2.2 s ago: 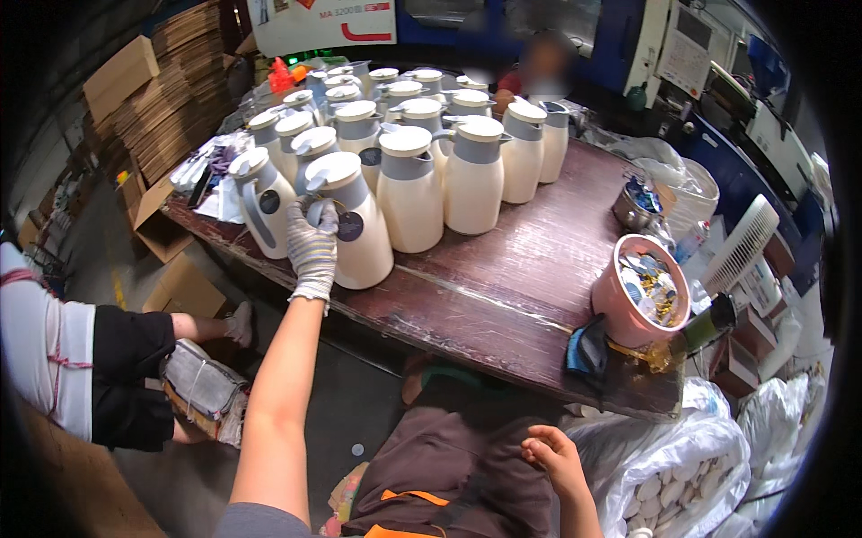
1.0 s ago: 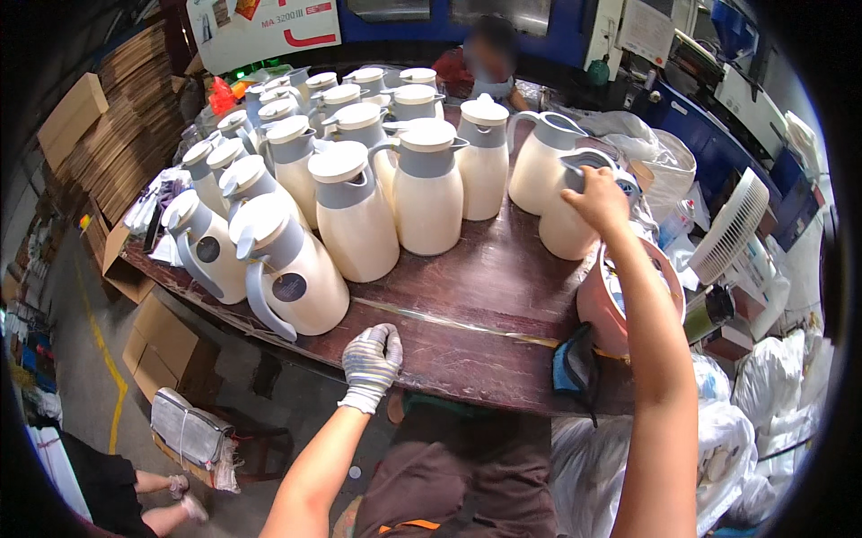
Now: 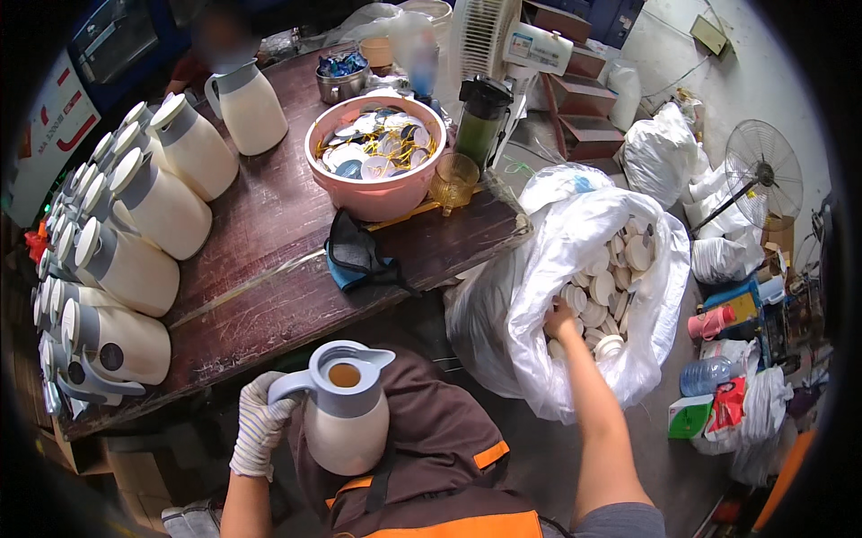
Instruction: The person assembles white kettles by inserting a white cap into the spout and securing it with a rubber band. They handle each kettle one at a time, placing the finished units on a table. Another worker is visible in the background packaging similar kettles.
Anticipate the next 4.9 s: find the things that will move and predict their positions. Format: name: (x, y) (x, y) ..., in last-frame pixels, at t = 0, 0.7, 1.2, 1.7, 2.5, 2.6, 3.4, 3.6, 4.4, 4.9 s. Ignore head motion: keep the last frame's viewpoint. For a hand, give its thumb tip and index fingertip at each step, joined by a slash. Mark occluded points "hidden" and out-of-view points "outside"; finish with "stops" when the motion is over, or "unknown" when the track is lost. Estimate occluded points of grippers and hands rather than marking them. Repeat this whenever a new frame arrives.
white kettle with grey handle: (346, 410) (360, 420) (312, 463) (321, 443) (330, 424) (330, 424) (305, 396) (302, 399) (311, 398) (304, 418)
white kettle cap: hidden (464, 318) (342, 468) (358, 407) (339, 372) (340, 371) (271, 326) (269, 328) (279, 325) (268, 329)
round tag with gold elastic band: hidden hidden hidden hidden hidden hidden (381, 104) (378, 125) (283, 378) (292, 377)
left hand: (303, 395)/(295, 383) (339, 419)/(338, 398) (327, 394)/(323, 374) (319, 404)/(310, 380) (343, 446)/(347, 417) (353, 449)/(356, 414) (289, 379)/(314, 382) (268, 377)/(304, 382) (265, 387)/(264, 386) (271, 408)/(260, 399)
right hand: (547, 307)/(549, 300) (486, 350)/(474, 291) (369, 480)/(325, 457) (372, 439)/(329, 386) (330, 413)/(313, 368) (327, 406)/(313, 363) (376, 97)/(377, 96) (367, 110)/(366, 113) (331, 374)/(333, 369) (283, 396)/(260, 375)

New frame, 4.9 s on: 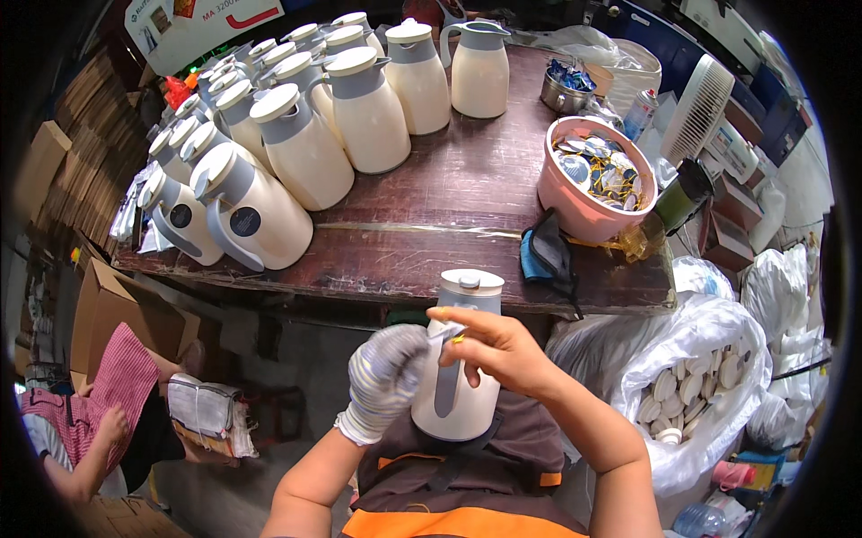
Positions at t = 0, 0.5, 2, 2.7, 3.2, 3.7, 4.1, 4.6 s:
white kettle with grey handle: (458, 377) (446, 366) (307, 228) (305, 192) stops
white kettle with grey handle: (418, 79) (418, 79) (418, 79) (418, 79) (424, 74) (394, 68) (394, 80) (394, 80)
white kettle cap: (471, 281) (451, 283) (276, 177) (268, 143) stops
round tag with gold elastic band: (446, 332) (519, 288) (317, 253) (280, 213) hidden hidden hidden hidden
left hand: (424, 352)/(420, 339) (422, 353)/(421, 345) (303, 290)/(282, 281) (369, 250)/(364, 226) (381, 256)/(375, 249) (387, 255)/(381, 249) (380, 258)/(373, 251) (383, 248)/(380, 244)
right hand: (453, 348)/(433, 318) (507, 311)/(510, 305) (452, 396)/(450, 389) (478, 227)/(481, 212) (444, 77)/(451, 84) (400, 85)/(424, 75) (436, 63)/(440, 40) (480, 82)/(500, 78)

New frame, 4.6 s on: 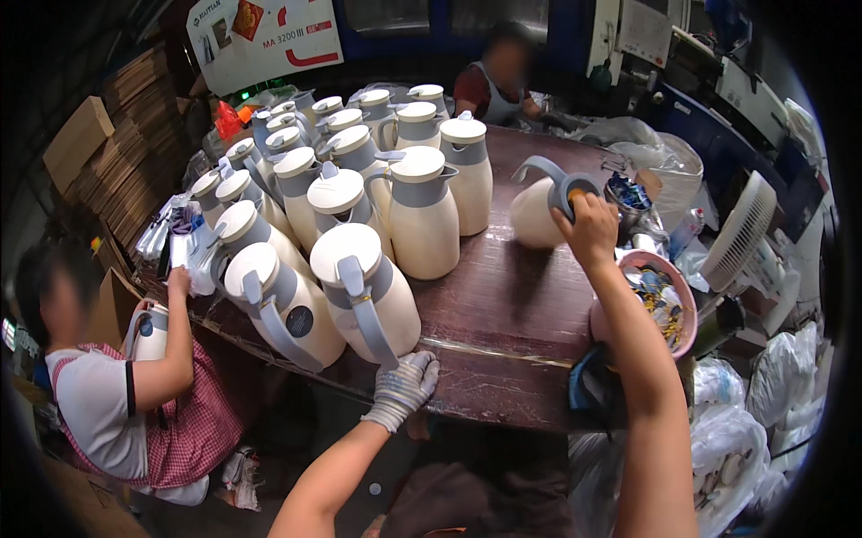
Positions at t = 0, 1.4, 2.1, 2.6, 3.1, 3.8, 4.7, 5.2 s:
white kettle with grey handle: (550, 211) (497, 517) (504, 518) (509, 522) (466, 529) (494, 517) (499, 494) (494, 485)
white kettle cap: hidden hidden hidden (567, 505) outside (549, 483) (514, 439) (509, 427)
left hand: (435, 365)/(431, 358) (498, 511)/(499, 492) (506, 515)/(511, 493) (519, 525)/(522, 503) (495, 496)/(504, 471) (510, 500)/(512, 477) (525, 492)/(523, 483) (487, 457)/(510, 471)
right hand: (557, 210)/(576, 208) (665, 461)/(686, 445) (658, 478)/(679, 465) (557, 525)/(572, 477) outside/(496, 537) (534, 505)/(540, 463) (610, 355)/(605, 336) (662, 283)/(659, 277)

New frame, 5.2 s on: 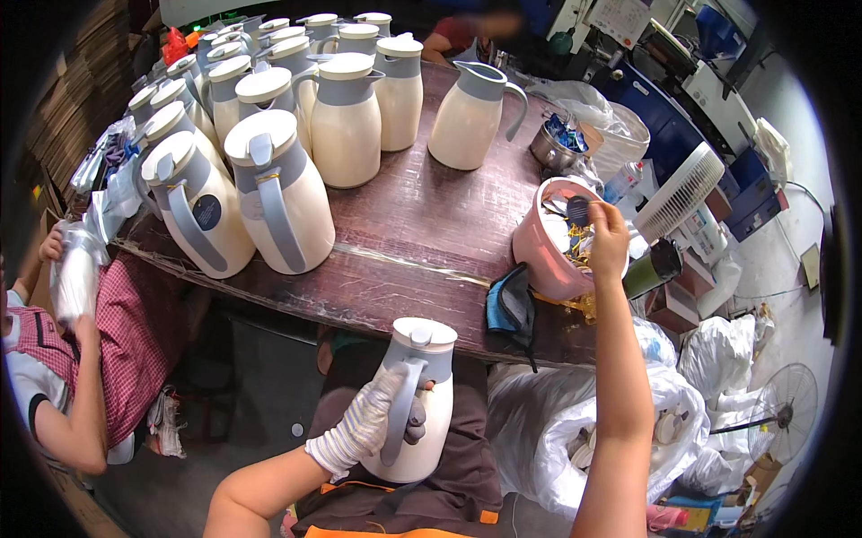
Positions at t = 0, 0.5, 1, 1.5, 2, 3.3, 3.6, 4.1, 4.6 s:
white kettle with grey handle: (411, 403) (404, 409) (407, 402) (399, 394) (400, 397) (401, 413) (403, 412) (387, 423) (351, 436)
white kettle cap: (424, 332) (423, 330) (430, 324) (415, 314) (413, 321) (425, 333) (423, 332) (409, 357) (362, 368)
round tag with gold elastic band: (578, 211) (417, 394) (387, 377) (411, 390) (405, 395) (418, 357) (427, 366) (422, 436) hidden
left hand: (399, 365)/(428, 388) (395, 390)/(398, 378) (380, 380)/(380, 359) (399, 417)/(408, 400) (424, 421)/(422, 380) (411, 388)/(412, 358) (393, 363)/(384, 349) (372, 393)/(365, 367) (325, 409)/(314, 379)
right hand: (595, 209)/(593, 205) (426, 376)/(428, 373) (453, 393)/(434, 400) (418, 413)/(406, 351) (423, 398)/(422, 385) (435, 369)/(430, 359) (448, 366)/(445, 358) (444, 434)/(437, 434) (447, 437)/(438, 428)

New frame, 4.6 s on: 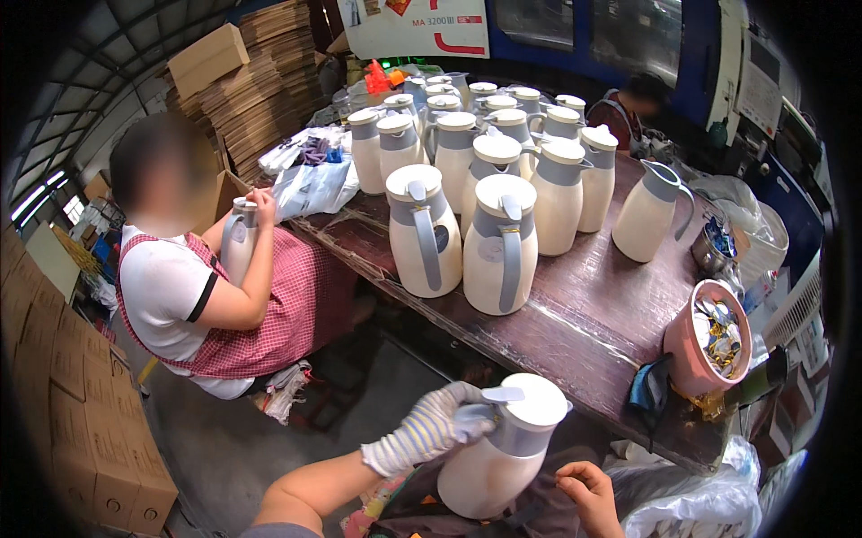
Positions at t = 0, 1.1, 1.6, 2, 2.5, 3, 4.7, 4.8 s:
white kettle with grey handle: (500, 247) (500, 247) (500, 247) (500, 247) (500, 247) (500, 247) (434, 230) (433, 230)
white kettle with grey handle: (498, 451) (395, 241) (397, 231) (420, 242) (442, 233) (391, 236) (362, 190) (362, 190)
white kettle cap: (505, 195) (505, 195) (505, 195) (505, 195) (505, 195) (505, 195) (427, 178) (424, 177)
white kettle cap: (532, 399) (380, 194) (386, 183) (413, 190) (438, 184) (384, 189) (345, 151) (345, 151)
round tag with gold elastic band: hidden (400, 244) (386, 232) hidden hidden hidden hidden hidden
left hand: (488, 423)/(487, 398) (383, 227)/(360, 220) (395, 258)/(379, 252) (407, 241)/(399, 243) (457, 245)/(447, 245) (440, 254)/(433, 254) (438, 264)/(416, 256) (439, 273)/(416, 265)
right hand: (563, 481)/(559, 473) (576, 470)/(571, 462) (579, 471)/(574, 464) (576, 471)/(570, 464) (581, 474)/(576, 466) (587, 465)/(581, 460) (593, 465)/(590, 457) (598, 458)/(596, 450)

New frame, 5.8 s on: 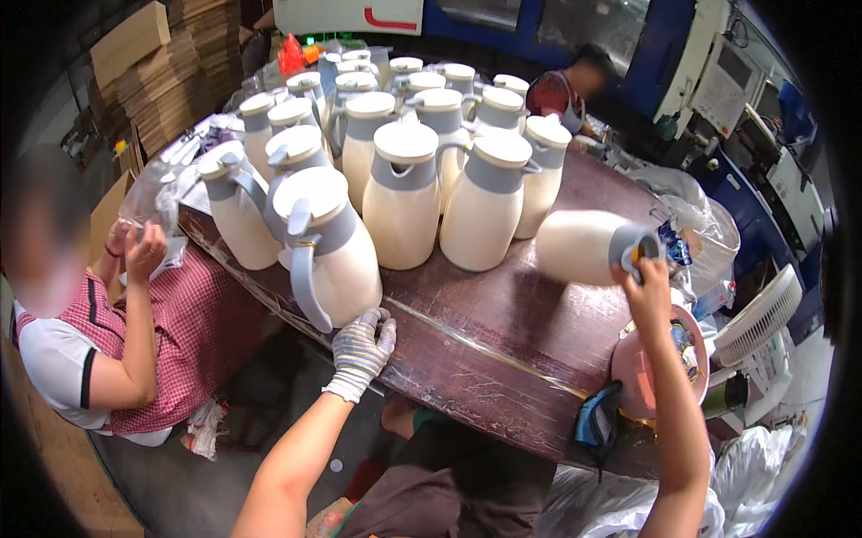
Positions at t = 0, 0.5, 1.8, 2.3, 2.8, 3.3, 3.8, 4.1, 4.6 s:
white kettle with grey handle: (593, 247) (456, 525) (478, 522) (469, 530) (438, 537) (471, 516) (475, 515) (448, 529) (466, 517)
white kettle cap: hidden hidden (632, 529) (536, 526) outside (547, 492) (548, 498) outside (526, 502)
left hand: (384, 320)/(380, 317) (477, 504)/(497, 488) (484, 523)/(490, 503) (473, 535)/(485, 510) (486, 502)/(495, 489) outside/(520, 518) outside/(511, 517) (482, 489)/(491, 473) outside/(513, 520)
right hand: (619, 274)/(633, 265) outside/(565, 519) (624, 535)/(625, 527) outside/(549, 495) outside (527, 511)/(550, 471) (528, 509)/(544, 474) outside/(491, 535) (510, 517)/(517, 484)

